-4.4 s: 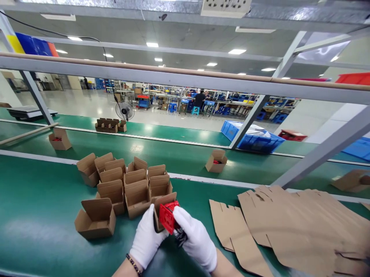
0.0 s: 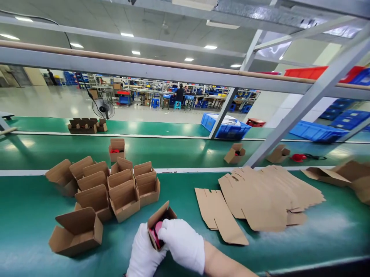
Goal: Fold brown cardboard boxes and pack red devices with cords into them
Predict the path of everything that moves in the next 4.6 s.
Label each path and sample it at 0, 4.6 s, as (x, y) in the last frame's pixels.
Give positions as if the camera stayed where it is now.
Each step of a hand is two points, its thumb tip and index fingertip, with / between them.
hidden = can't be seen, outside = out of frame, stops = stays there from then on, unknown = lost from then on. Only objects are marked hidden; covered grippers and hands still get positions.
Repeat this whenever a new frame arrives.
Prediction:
brown cardboard box: (161, 225) (63, 157)
red device with black cord: (158, 232) (61, 159)
left hand: (162, 238)/(154, 226) outside
right hand: (164, 244)/(159, 241) outside

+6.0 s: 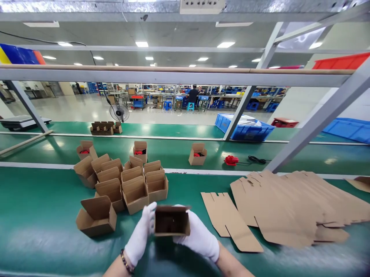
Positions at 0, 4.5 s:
brown cardboard box: (172, 222) (159, 195)
red device with black cord: (231, 161) (194, 247)
left hand: (153, 209)/(159, 205) (174, 250)/(166, 214)
right hand: (172, 237)/(167, 211) (201, 246)/(193, 240)

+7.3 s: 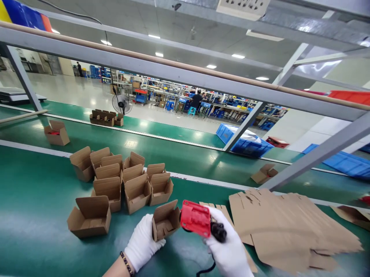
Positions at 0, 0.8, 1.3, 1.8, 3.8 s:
brown cardboard box: (166, 221) (167, 223) (166, 221) (163, 221) (165, 232)
red device with black cord: (195, 219) (162, 229) (161, 223) (159, 224) (160, 236)
left hand: (161, 243)/(160, 219) (167, 240)/(164, 225) (160, 224)/(161, 220) (163, 231)/(158, 219) (166, 244)/(161, 230)
right hand: (197, 225)/(196, 211) (172, 234)/(165, 223) (164, 244)/(155, 228) (168, 246)/(157, 227) (165, 235)/(162, 230)

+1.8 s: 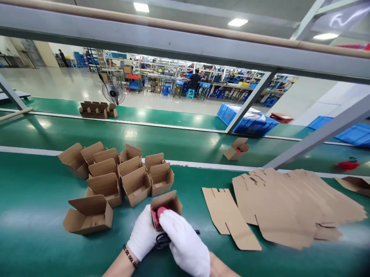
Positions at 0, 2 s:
brown cardboard box: (165, 210) (168, 219)
red device with black cord: (161, 214) (164, 224)
left hand: (166, 219)/(161, 207) (170, 231)/(164, 218)
right hand: (171, 234)/(159, 217) (168, 223)/(165, 218)

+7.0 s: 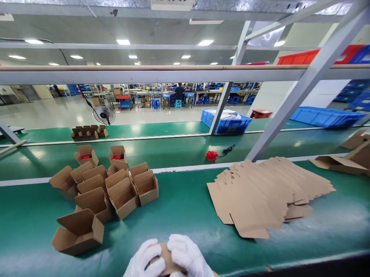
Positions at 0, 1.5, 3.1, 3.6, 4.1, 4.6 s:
brown cardboard box: (166, 259) (163, 218) (163, 217) (159, 211) (155, 204) (155, 204)
red device with black cord: (212, 156) (212, 156) (212, 156) (142, 143) (174, 170) hidden
right hand: outside/(169, 262) (169, 233)/(162, 204) (167, 171)/(167, 180) (151, 157)/(153, 159) (181, 181)/(184, 169) outside/(171, 271)

